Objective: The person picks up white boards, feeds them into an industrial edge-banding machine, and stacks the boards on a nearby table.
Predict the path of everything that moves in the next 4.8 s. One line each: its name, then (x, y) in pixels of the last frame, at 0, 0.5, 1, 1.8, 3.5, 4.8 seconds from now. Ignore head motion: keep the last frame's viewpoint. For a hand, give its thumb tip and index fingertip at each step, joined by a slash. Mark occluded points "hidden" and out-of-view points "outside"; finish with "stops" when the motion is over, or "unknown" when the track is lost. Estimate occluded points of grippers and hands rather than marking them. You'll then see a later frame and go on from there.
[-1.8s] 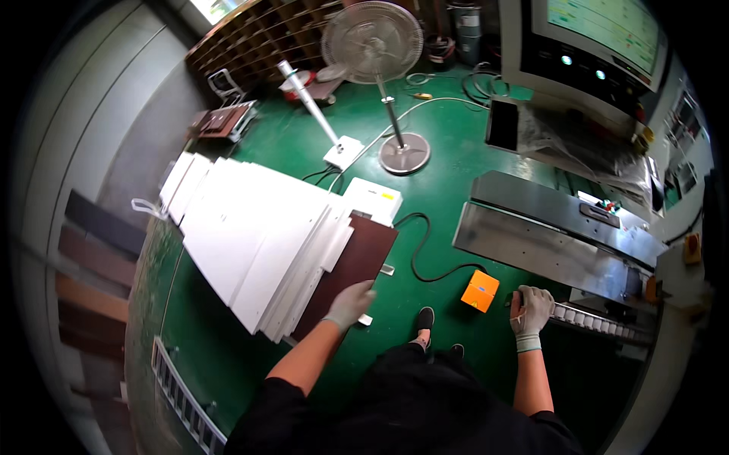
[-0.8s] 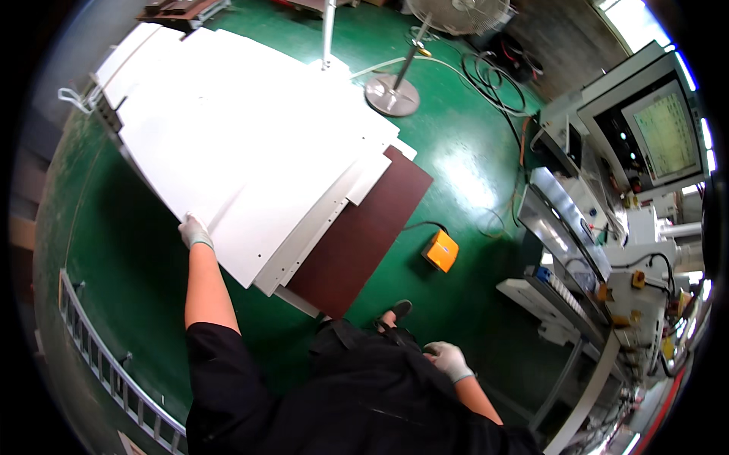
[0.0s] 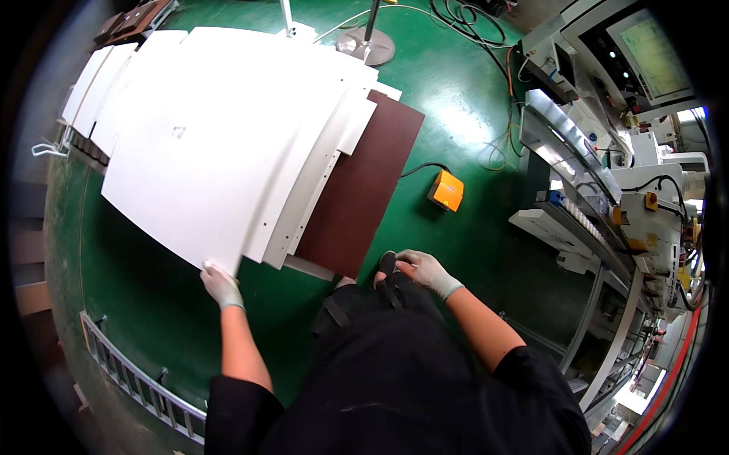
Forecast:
plain white board with small label: (194, 139) (232, 197) (250, 221) (170, 261) (294, 166) (285, 203)
left hand: (204, 260)/(215, 267) (242, 340)/(252, 335) (238, 332)/(258, 322) (162, 386)/(167, 369) (217, 181)/(212, 150) (214, 179)/(219, 153)
right hand: (400, 265)/(401, 259) (358, 159)/(356, 141) (311, 313)/(290, 305) (302, 275)/(311, 245) (435, 161)/(412, 152) (248, 276)/(256, 239)

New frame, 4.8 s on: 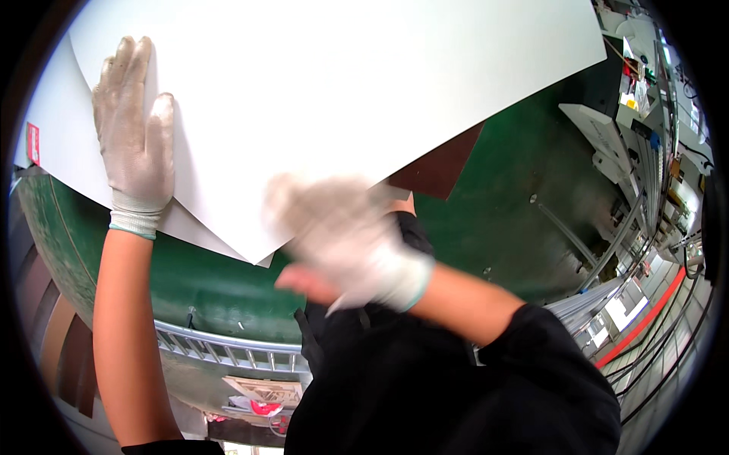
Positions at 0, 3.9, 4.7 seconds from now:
plain white board with small label: (308, 85) hidden (275, 123)
right hand: (294, 272)/(286, 191) (115, 382)/(64, 286) (479, 194)/(489, 182)

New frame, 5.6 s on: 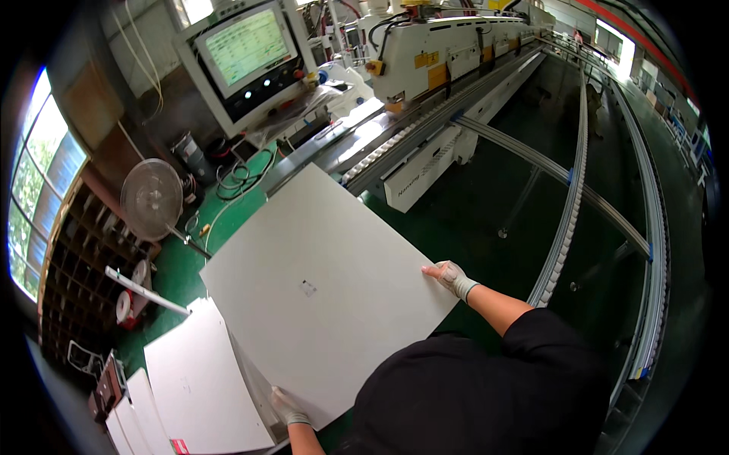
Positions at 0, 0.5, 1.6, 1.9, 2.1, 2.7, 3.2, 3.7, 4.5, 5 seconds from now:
plain white board with small label: (313, 287) (381, 212) (382, 155) (417, 128) (437, 103) (430, 66) (435, 121) (425, 100) stops
white board with red sticker: (199, 387) (199, 387) (199, 387) (199, 387) (199, 387) (199, 387) (199, 387) (213, 392) (251, 409) (268, 421)
left hand: (272, 389)/(284, 384) (296, 346)/(306, 347) (349, 329)/(362, 337) (382, 296)/(389, 311) (401, 267)/(409, 286) (400, 263)/(405, 268) (317, 422)/(321, 421) (275, 445)/(287, 449) (364, 453)/(370, 444) outside
right hand: (424, 269)/(435, 280) (433, 247)/(445, 256) (412, 279)/(403, 290) (437, 249)/(428, 260) (451, 233)/(441, 242) (477, 199)/(459, 206) (505, 171)/(497, 177) (438, 283)/(437, 279) (314, 336)/(311, 332) (289, 333)/(307, 328)

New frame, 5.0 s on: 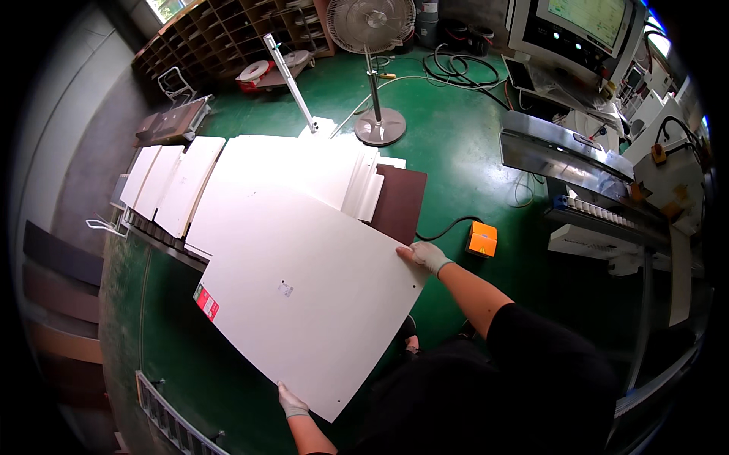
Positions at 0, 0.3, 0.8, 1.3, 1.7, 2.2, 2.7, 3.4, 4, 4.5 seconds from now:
white board with red sticker: (294, 290) (348, 271) (503, 252) (580, 268) (620, 278) (602, 267) (646, 273) (661, 261) (655, 272) (655, 272)
white board with groove: (268, 168) (268, 168) (268, 168) (268, 168) (268, 168) (268, 168) (268, 168) (268, 168) (268, 168) (256, 230)
left hand: (277, 382)/(288, 372) (284, 356)/(297, 349) (334, 284)/(344, 285) (382, 266)/(384, 267) (437, 277)/(447, 281) (476, 271)/(485, 278) (542, 280)/(548, 289) (414, 327)/(401, 323) (289, 297)/(299, 302) (290, 299)/(299, 303)
right hand: (396, 248)/(410, 255) (457, 261)/(464, 271) (543, 314)/(536, 329) (569, 336)/(558, 339) (591, 349)/(587, 337) (541, 333)/(523, 332) (594, 339)/(585, 325) (608, 338)/(601, 330) (500, 352)/(503, 355) (520, 346)/(518, 348)

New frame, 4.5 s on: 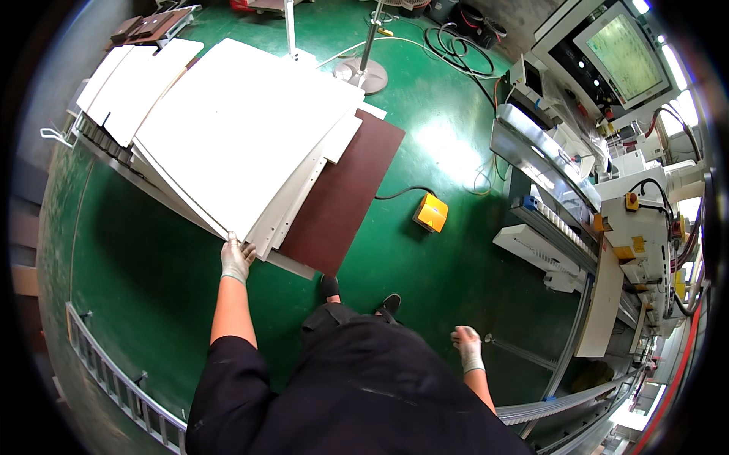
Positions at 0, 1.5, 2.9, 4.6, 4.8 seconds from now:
white board with groove: (233, 131) (316, 192) (556, 274) (609, 306) (611, 308)
left hand: (230, 231)/(239, 237) (233, 251)/(248, 253) (425, 223)/(431, 232) (404, 254)/(396, 255) (398, 241)/(391, 241)
right hand: (458, 327)/(456, 328) (433, 228)/(430, 236) (512, 340)/(507, 333) (544, 339)/(536, 337) (539, 319)/(531, 316)

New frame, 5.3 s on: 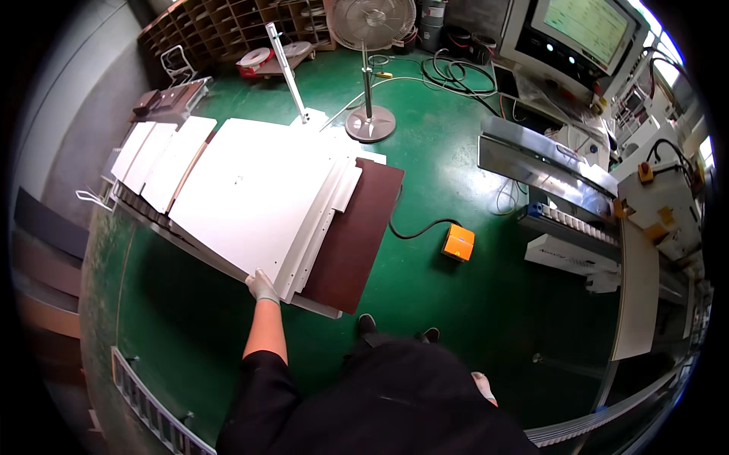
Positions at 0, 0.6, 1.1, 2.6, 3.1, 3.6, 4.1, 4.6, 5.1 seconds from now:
white board with drilled corner holes: (247, 193) (259, 194) (273, 271) (484, 247) (514, 247) (559, 263) (593, 277) (611, 277) (626, 283)
left hand: (257, 268)/(255, 271) (278, 280)/(280, 284) (286, 376)/(285, 378) (339, 271)/(344, 282) (399, 274)/(401, 283) (461, 292)/(457, 304) (520, 306)/(512, 315) (447, 291)/(450, 286) (357, 274)/(351, 275)
right hand: (466, 372)/(467, 373) (442, 329)/(445, 326) (368, 254)/(383, 236) (533, 348)/(520, 345) (465, 340)/(458, 332) (527, 348)/(515, 334) (568, 356)/(562, 339) (566, 344)/(560, 336) (461, 331)/(461, 333)

